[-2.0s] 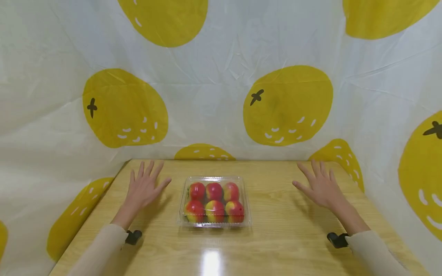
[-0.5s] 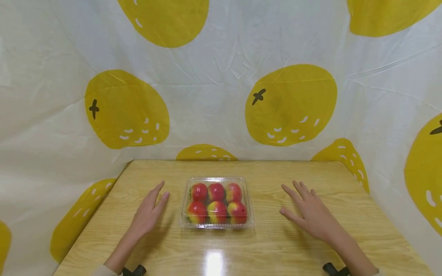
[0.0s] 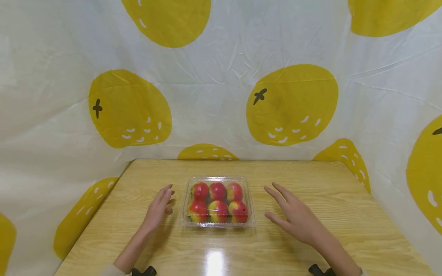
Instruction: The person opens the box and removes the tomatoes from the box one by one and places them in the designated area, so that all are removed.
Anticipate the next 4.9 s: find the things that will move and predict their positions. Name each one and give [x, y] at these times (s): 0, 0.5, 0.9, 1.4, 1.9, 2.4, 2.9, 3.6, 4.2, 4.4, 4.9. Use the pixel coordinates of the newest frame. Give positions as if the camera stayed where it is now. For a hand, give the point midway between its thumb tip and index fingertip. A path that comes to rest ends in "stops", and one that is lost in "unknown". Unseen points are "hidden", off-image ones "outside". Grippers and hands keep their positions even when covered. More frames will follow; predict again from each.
left hand: [174, 188] [181, 191] [186, 192] [189, 190] [189, 190] [187, 190] [188, 191] [187, 193] [186, 202] stops
right hand: [270, 201] [248, 209] [234, 215] [227, 216] [223, 218] stops

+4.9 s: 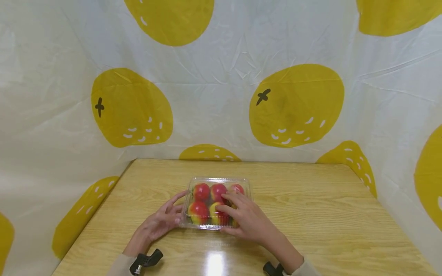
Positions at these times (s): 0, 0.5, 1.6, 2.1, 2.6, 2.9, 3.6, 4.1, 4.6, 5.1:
left hand: [187, 205] [187, 206] [188, 206] [187, 205] [187, 205] [187, 205] [187, 206] [188, 204] [190, 195] [191, 189]

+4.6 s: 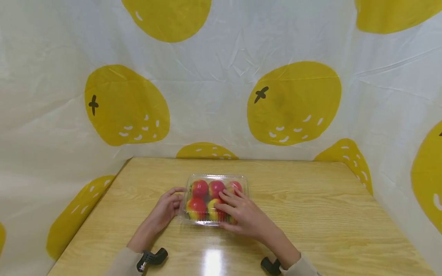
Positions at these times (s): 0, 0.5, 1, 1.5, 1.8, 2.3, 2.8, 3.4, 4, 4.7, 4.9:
right hand: [221, 217] [222, 218] [224, 218] [224, 216] [225, 216] [230, 216] [229, 216] [228, 216] [230, 209] stops

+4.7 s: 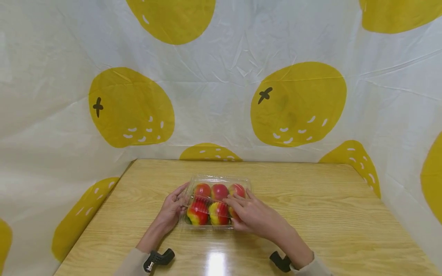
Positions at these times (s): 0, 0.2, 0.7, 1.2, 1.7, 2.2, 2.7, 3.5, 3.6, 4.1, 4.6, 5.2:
right hand: [233, 211] [233, 210] [235, 209] [233, 212] [237, 219] [239, 218] [243, 214] [243, 207] [242, 205] [241, 193] [240, 185] [248, 169]

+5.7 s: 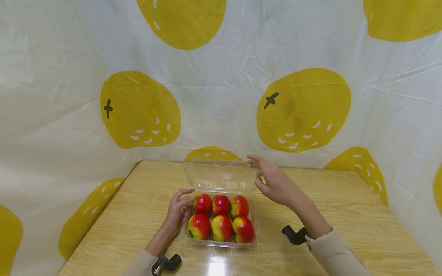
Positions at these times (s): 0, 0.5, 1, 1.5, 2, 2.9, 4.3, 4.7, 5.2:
right hand: [256, 168] [258, 163] [260, 162] [259, 166] [259, 171] [257, 176] [256, 182] [256, 182] [255, 185]

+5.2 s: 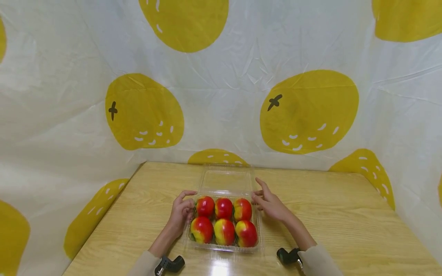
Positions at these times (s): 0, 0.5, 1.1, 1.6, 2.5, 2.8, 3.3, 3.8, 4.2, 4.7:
right hand: [259, 188] [258, 192] [258, 195] [257, 194] [249, 198] [246, 201] [243, 207] [241, 210] [241, 213] [241, 213]

